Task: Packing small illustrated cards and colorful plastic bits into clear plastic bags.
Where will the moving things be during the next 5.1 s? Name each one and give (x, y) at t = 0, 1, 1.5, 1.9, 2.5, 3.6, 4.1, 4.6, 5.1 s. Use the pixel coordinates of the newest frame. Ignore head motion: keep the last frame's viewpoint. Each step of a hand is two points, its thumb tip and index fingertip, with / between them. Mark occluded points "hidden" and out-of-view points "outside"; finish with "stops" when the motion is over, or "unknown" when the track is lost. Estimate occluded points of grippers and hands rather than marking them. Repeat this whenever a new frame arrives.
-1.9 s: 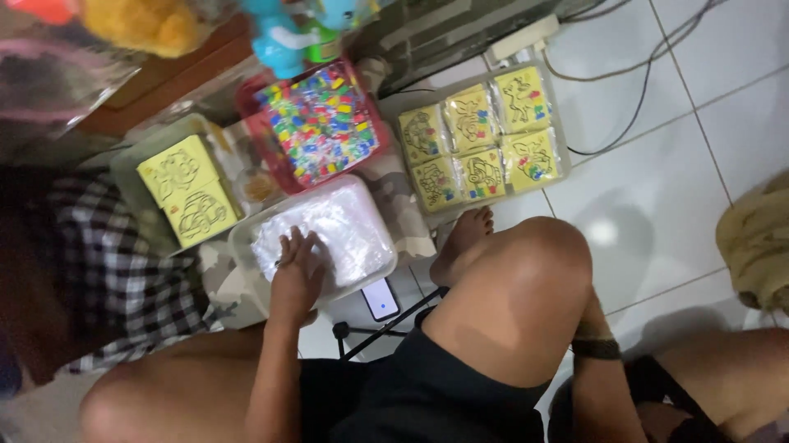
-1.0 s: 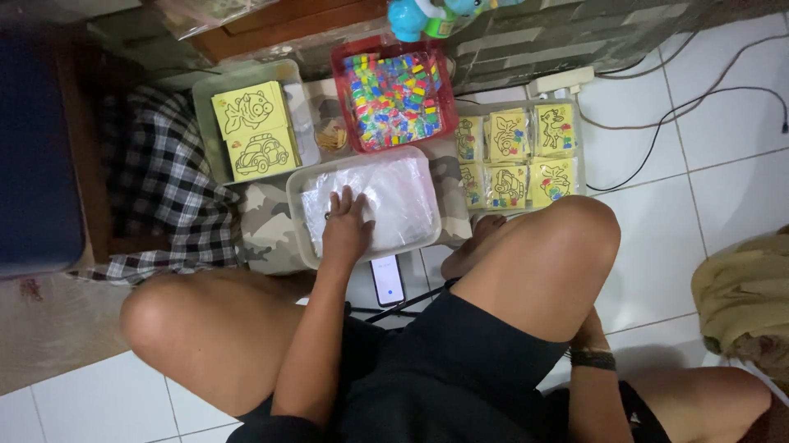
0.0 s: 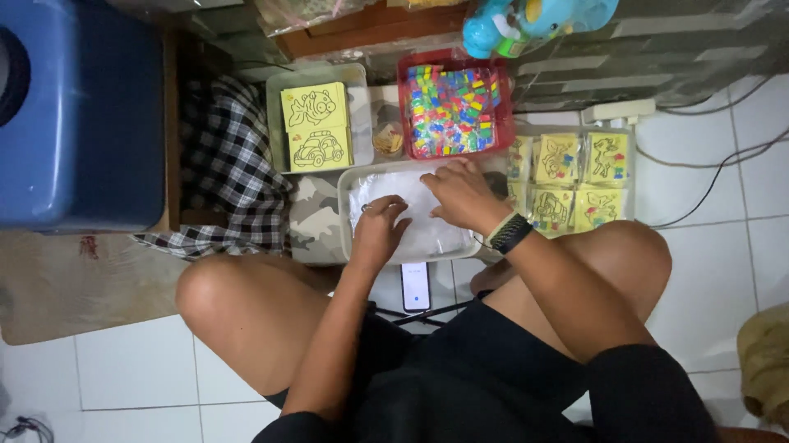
clear plastic bag: hidden hidden hidden hidden (427, 177) (424, 158) (428, 159) (413, 163) (411, 150)
left hand: (405, 221)/(405, 209) (383, 211)/(386, 198) (402, 209)/(405, 199) (397, 204)/(402, 195) (408, 197)/(411, 183) (423, 174)/(417, 169) (426, 179)/(426, 169) (405, 170)/(401, 162) (396, 168)/(397, 161)
right hand: (433, 216)/(428, 181) (444, 193)/(440, 191) (438, 196)/(433, 190) (449, 184)/(445, 185) (449, 162)/(445, 163) (428, 177)/(433, 133) (438, 165)/(440, 135) (426, 178)/(428, 150) (428, 156)/(440, 118)

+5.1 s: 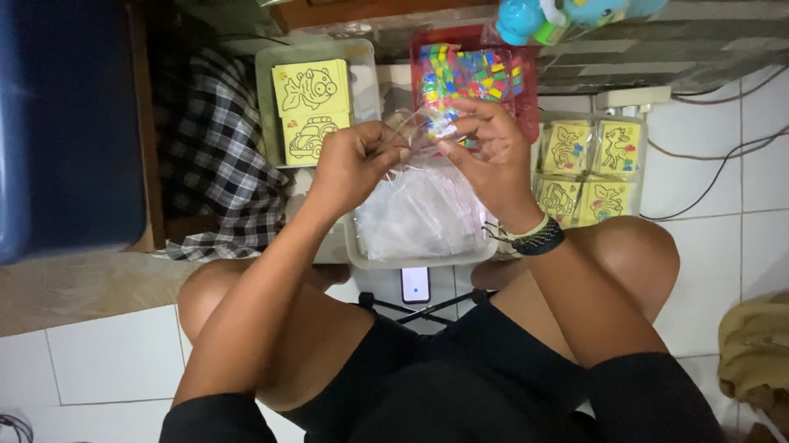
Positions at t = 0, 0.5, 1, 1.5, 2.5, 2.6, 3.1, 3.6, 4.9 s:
clear plastic bag: (419, 135) (411, 163) (424, 160) (425, 168) (293, 68) (288, 68) (270, 71) (262, 69) (368, 91)
yellow card with car drawing: (311, 139) (311, 139) (311, 139) (311, 139) (311, 139) (311, 139) (311, 139) (311, 139) (474, 55)
left hand: (401, 154)/(402, 146) (397, 157)/(404, 166) (415, 157)/(420, 146) (413, 184)/(420, 169) (288, 102)/(288, 88) (280, 108)/(278, 86) (270, 108)/(270, 87) (262, 107)/(263, 83) (344, 107)/(347, 94)
right hand: (439, 144)/(454, 101) (419, 203)/(414, 172) (422, 192)/(435, 191) (432, 191)/(435, 178) (396, 153)/(391, 147) (362, 152)/(361, 144) (307, 168)/(319, 123) (330, 157)/(329, 132) (508, 60)/(541, 29)

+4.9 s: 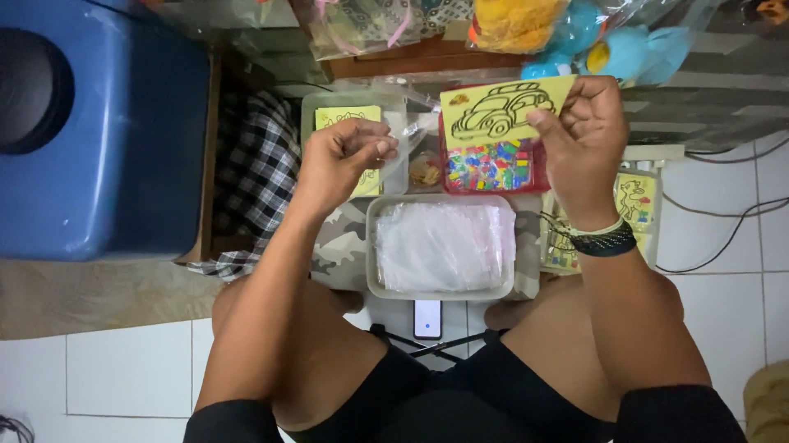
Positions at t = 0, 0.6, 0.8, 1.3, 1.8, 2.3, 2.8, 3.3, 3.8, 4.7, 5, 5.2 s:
clear plastic bag: (404, 133) (423, 157) (431, 161) (432, 166) (438, 164) (445, 160) (447, 158) (453, 151) (445, 156) (434, 172) (433, 169) (445, 158)
yellow card with car drawing: (505, 111) (481, 118) (477, 125) (481, 126) (464, 148) (453, 154) (447, 158) (445, 159) (439, 164) (429, 184) (427, 185) (438, 171)
left hand: (382, 145)/(386, 134) (421, 171)/(425, 160) (423, 171)/(427, 164) (424, 176)/(432, 160) (431, 183)/(431, 178) (426, 186)/(423, 187) (427, 186)/(423, 189) (425, 183)/(424, 183) (423, 184)/(423, 184) (432, 173)/(428, 171) (431, 169)/(424, 172) (434, 177)/(428, 176)
right hand: (535, 116)/(565, 93) (511, 119)/(533, 103) (507, 125)/(519, 108) (514, 118)/(514, 105) (494, 134)/(487, 119) (480, 138)/(484, 116) (481, 136)/(481, 126) (480, 136)/(475, 127) (470, 144)/(468, 136) (444, 175)/(444, 154) (445, 162)/(445, 153) (459, 142)/(460, 134)

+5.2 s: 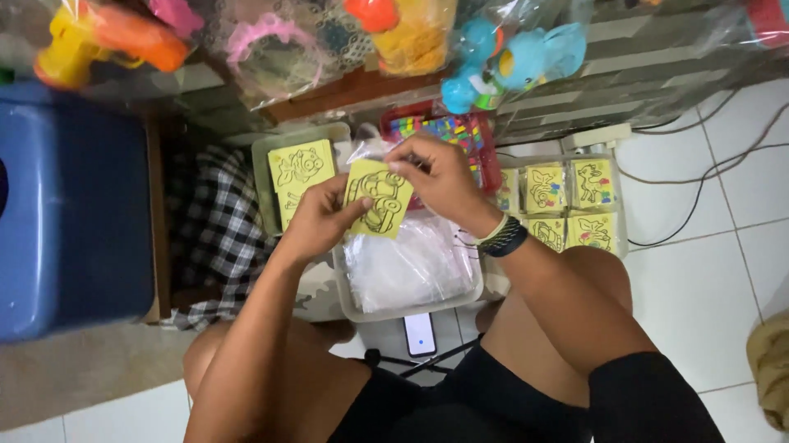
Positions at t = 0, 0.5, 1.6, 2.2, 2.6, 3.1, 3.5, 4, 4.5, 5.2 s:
clear plastic bag: (378, 185) (350, 166) (324, 148) (316, 147) (322, 148) (357, 160) (364, 164) (362, 163) (358, 160) (354, 165)
yellow card with car drawing: (376, 198) (347, 181) (323, 169) (315, 167) (321, 168) (353, 176) (362, 181) (359, 180) stops
strip of colorful plastic bits: hidden hidden hidden (431, 147) (428, 144) (427, 118) (383, 148) (384, 141) (372, 157) (357, 178)
left hand: (373, 204)/(367, 204) (336, 190)/(339, 180) (315, 178)/(314, 164) (310, 177)/(308, 164) (316, 178)/(315, 165) (341, 187)/(341, 178) (350, 191)/(348, 184) (349, 193)/(347, 185) (347, 188)/(346, 181) (352, 193)/(350, 188)
right hand: (388, 168)/(386, 161) (411, 135)/(411, 137) (406, 174)/(401, 154) (432, 132)/(426, 110) (438, 129)/(423, 118) (430, 114)/(418, 101) (380, 144)/(371, 140) (379, 115)/(379, 113) (374, 145)/(367, 137) (365, 149)/(355, 132)

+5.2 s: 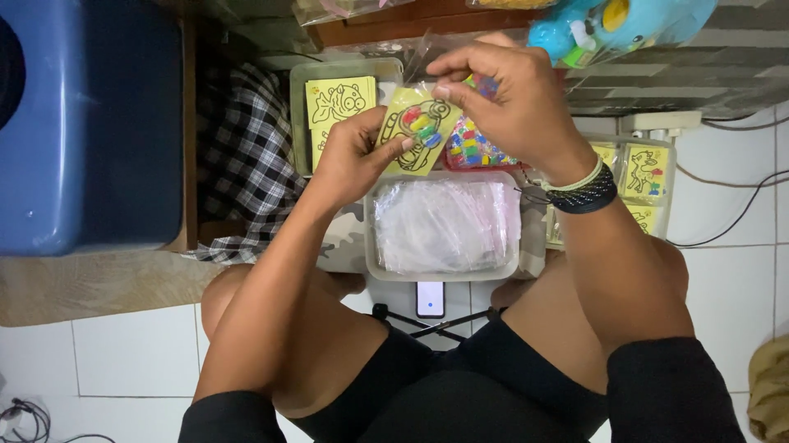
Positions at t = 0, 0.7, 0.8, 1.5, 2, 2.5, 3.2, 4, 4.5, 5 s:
clear plastic bag: (422, 111) (410, 104) (411, 105) (413, 109) (370, 76) (372, 81) (373, 79) (375, 80) stops
yellow card with car drawing: (417, 129) (408, 124) (410, 124) (412, 129) (371, 84) (373, 93) stops
strip of colorful plastic bits: (422, 127) (413, 123) (417, 131) (415, 154) (377, 116) (378, 123) (379, 125) stops
left hand: (409, 144)/(408, 137) (403, 138)/(408, 126) (407, 142)/(409, 118) (397, 136)/(404, 120) (355, 95)/(357, 84) (357, 103)/(357, 88) (357, 107)/(358, 91) (359, 105)/(360, 89) (360, 105)/(359, 88) (362, 109)/(363, 96)
right hand: (442, 93)/(436, 71) (444, 95)/(447, 92) (441, 92)/(448, 92) (445, 87)/(451, 91) (463, 74)/(458, 69) (439, 143)/(435, 136) (434, 161)/(429, 132) (447, 150)/(439, 147) (441, 139)/(437, 138) (445, 133)/(447, 132)

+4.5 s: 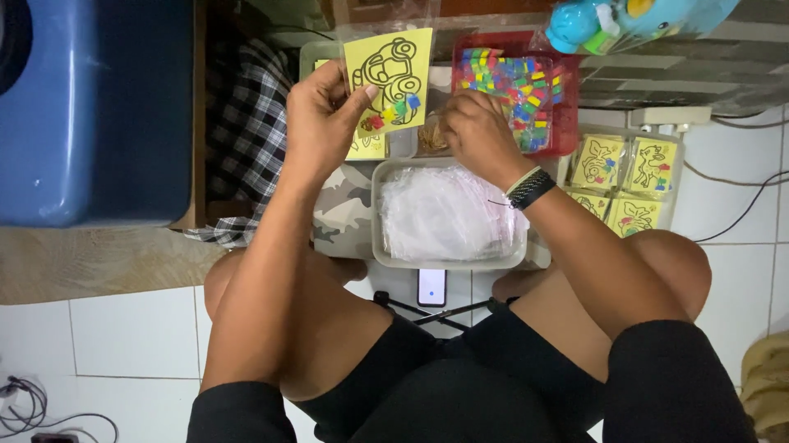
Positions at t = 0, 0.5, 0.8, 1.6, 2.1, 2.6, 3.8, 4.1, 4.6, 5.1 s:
clear plastic bag: (387, 66) (390, 70) (388, 67) (391, 69) (433, 100) (443, 114) (441, 109) (432, 112) (428, 111) (425, 109)
yellow card with car drawing: (387, 81) (389, 85) (388, 83) (391, 84) (428, 118) (438, 132) (439, 126) (430, 128) (428, 127) (422, 127)
strip of colorful plastic bits: (393, 113) (393, 117) (393, 113) (393, 116) (419, 140) (429, 155) (438, 151) (430, 152) (429, 149) (417, 143)
wooden toothpick: hidden hidden (445, 114) (451, 100) (491, 43) (461, 95) hidden hidden hidden hidden
left hand: (372, 91)/(372, 74) (374, 95)/(375, 82) (372, 91)/(372, 80) (372, 94)/(373, 85) (402, 124)/(399, 122) (416, 139)/(420, 126) (422, 133)/(428, 118) (414, 119)/(418, 121) (402, 98)/(409, 100) (405, 101)/(410, 108)
right hand: (449, 130)/(445, 129) (454, 123)/(456, 123) (452, 117)/(454, 114) (464, 89)/(466, 86) (526, 25)/(527, 20) (476, 83)/(476, 82) (470, 89)/(471, 86) (465, 91)/(467, 73) (464, 99)/(464, 97) (460, 107)/(459, 105)

